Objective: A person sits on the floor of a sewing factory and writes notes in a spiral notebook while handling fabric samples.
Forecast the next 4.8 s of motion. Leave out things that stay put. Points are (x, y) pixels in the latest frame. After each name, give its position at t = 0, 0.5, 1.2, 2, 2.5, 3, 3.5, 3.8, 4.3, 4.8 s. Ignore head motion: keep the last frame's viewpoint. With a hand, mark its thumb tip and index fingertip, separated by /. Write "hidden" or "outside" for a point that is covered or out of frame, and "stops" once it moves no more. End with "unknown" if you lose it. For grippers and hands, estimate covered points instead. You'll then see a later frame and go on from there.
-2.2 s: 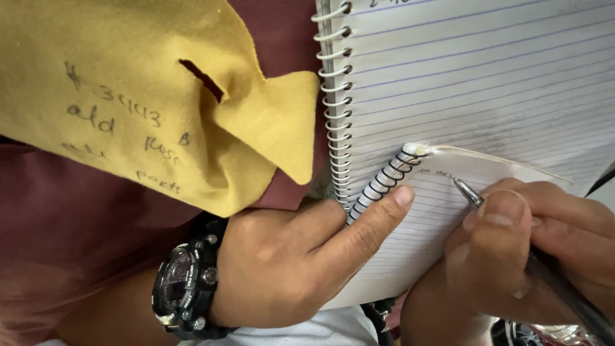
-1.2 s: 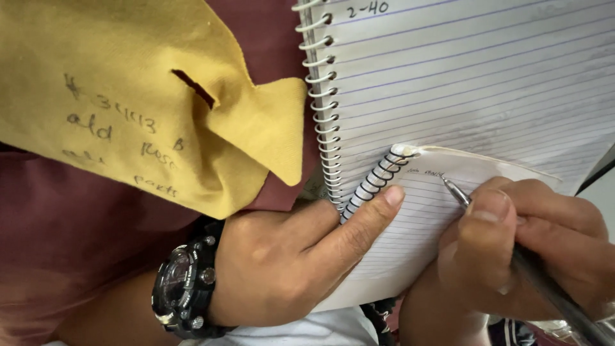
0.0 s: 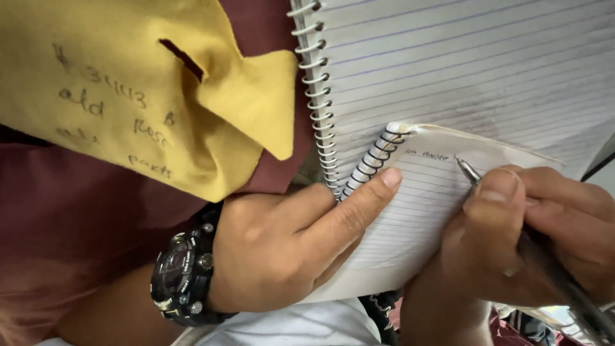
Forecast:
black ballpoint pen with silver tip: (538, 253) (543, 288) (507, 256) (548, 202) (535, 259) (582, 278) (586, 281) (520, 259) (514, 260) (509, 255)
left hand: (363, 209)/(392, 173) (364, 211)/(393, 182) (350, 211)/(397, 181) (365, 239)/(400, 214) (364, 232)/(398, 201) (366, 215)/(401, 185) (358, 204)/(391, 169) (364, 211)/(399, 178) (347, 213)/(398, 179) (348, 206)/(399, 173)
right hand: (528, 183)/(548, 207) (517, 218)/(530, 237) (477, 183)/(498, 211) (517, 200)/(522, 198) (496, 211)/(539, 226) (543, 213)/(571, 234) (546, 232)/(551, 238) (454, 212)/(497, 217) (482, 198)/(525, 228) (481, 197)/(512, 221)

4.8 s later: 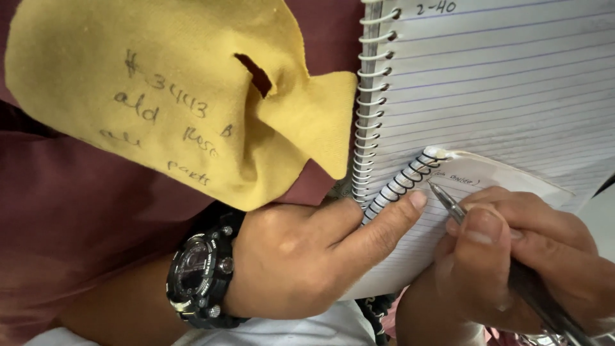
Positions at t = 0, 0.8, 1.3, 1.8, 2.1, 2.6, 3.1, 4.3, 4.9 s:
black ballpoint pen with silver tip: (521, 279) (526, 276) (521, 275) (518, 268) (566, 290) (570, 285) (528, 288) (517, 266) (562, 278)
left hand: (365, 220)/(421, 194) (367, 220)/(418, 191) (368, 216)/(419, 187) (366, 213)/(417, 186) (372, 218)/(416, 191) (384, 255)/(428, 223) (378, 224)/(419, 198) (369, 207)/(414, 181) (366, 214)/(420, 183)
right hand: (496, 219)/(526, 246) (507, 215)/(538, 242) (503, 214)/(527, 236) (489, 205)/(492, 241) (538, 226)/(571, 244) (547, 242)/(587, 241) (501, 226)/(516, 256) (502, 209)/(508, 238) (532, 210)/(545, 230)

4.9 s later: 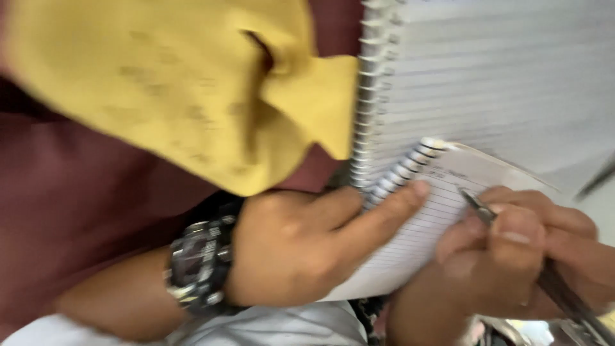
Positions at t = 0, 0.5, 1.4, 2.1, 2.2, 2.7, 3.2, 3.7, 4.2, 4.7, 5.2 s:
black ballpoint pen with silver tip: (547, 276) (569, 288) (519, 266) (520, 262) (518, 263) (517, 262) (587, 291) (544, 293) (536, 275) (530, 272) (595, 245)
left hand: (371, 213)/(424, 184) (393, 247)/(427, 220) (371, 208)/(416, 182) (372, 206)/(414, 178) (374, 205)/(415, 176) (374, 201)/(418, 174) (396, 236)/(439, 211) (390, 236)/(431, 210) (387, 216)/(426, 190) (384, 209)/(421, 187) (413, 244)/(447, 221)
right hand: (521, 214)/(532, 232) (558, 257)/(572, 238) (494, 210)/(524, 233) (500, 205)/(530, 232) (499, 204)/(528, 231) (507, 207)/(526, 230) (574, 244)/(580, 252) (516, 236)/(555, 249) (511, 210)/(538, 242) (508, 210)/(532, 238) (591, 233)/(568, 222)

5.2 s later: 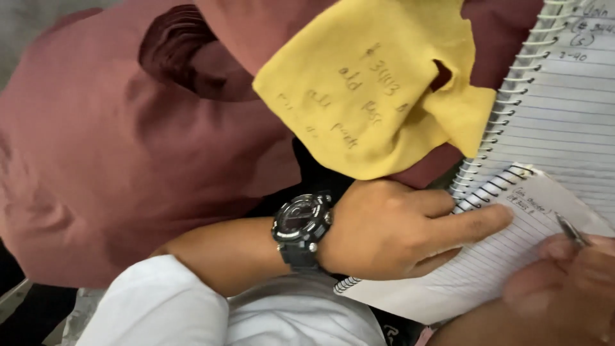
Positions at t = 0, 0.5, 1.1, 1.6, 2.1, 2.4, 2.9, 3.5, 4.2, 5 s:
black ballpoint pen with silver tip: (605, 274) (583, 299) (568, 280) (567, 279) (565, 278) (566, 276) (569, 274) (569, 269) (574, 271) (585, 281)
left hand: (462, 231)/(501, 208) (450, 224)/(493, 201) (442, 206)/(482, 182) (443, 203)/(480, 179) (444, 202)/(482, 176) (444, 200)/(481, 176) (445, 200)/(482, 173) (447, 195)/(483, 170) stops
right hand: (603, 263)/(583, 253) (555, 248)/(590, 264) (550, 225)/(571, 251) (551, 225)/(571, 252) (551, 226)/(572, 253) (552, 225)/(573, 251) (556, 224)/(578, 250) (559, 221)/(579, 247) (574, 226)/(585, 245) (585, 235)/(600, 253)

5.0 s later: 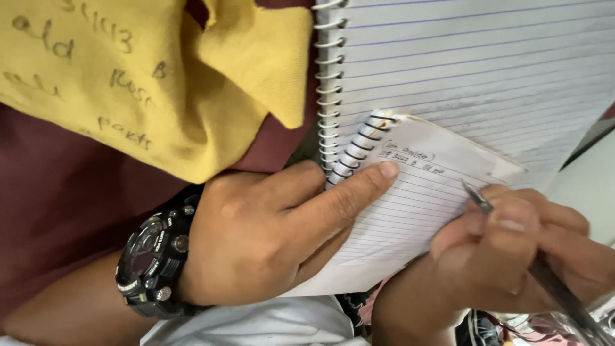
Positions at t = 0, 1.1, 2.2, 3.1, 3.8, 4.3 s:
black ballpoint pen with silver tip: (538, 269) (560, 278) (553, 302) (521, 291) (539, 328) (472, 290)
left hand: (353, 198)/(386, 163) (344, 190)/(380, 158) (342, 238)/(355, 214) (335, 206)/(356, 181) (342, 200)/(327, 130) (349, 204)/(348, 136)
right hand: (537, 209)/(555, 232) (535, 210)/(567, 229) (545, 238)/(575, 247) (503, 214)/(526, 246) (494, 273)/(558, 288) (436, 211)/(477, 241)

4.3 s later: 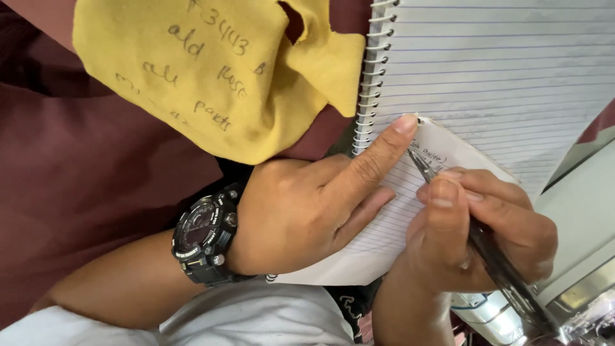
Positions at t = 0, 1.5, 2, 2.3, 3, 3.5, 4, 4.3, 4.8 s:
black ballpoint pen with silver tip: (483, 245) (489, 255) (490, 243) (486, 237) (485, 231) (488, 231) (484, 228) stops
left hand: (388, 181)/(402, 121) (384, 175)/(406, 126) (377, 163)/(397, 113) (371, 163)/(394, 114) (374, 156)/(398, 112) (374, 157)/(395, 110) stops
right hand: (455, 187)/(486, 208) (460, 202)/(498, 208) (465, 184)/(492, 208) (461, 179)/(487, 203) (461, 175)/(489, 200) (469, 178)/(493, 200) (466, 175)/(486, 196) stops

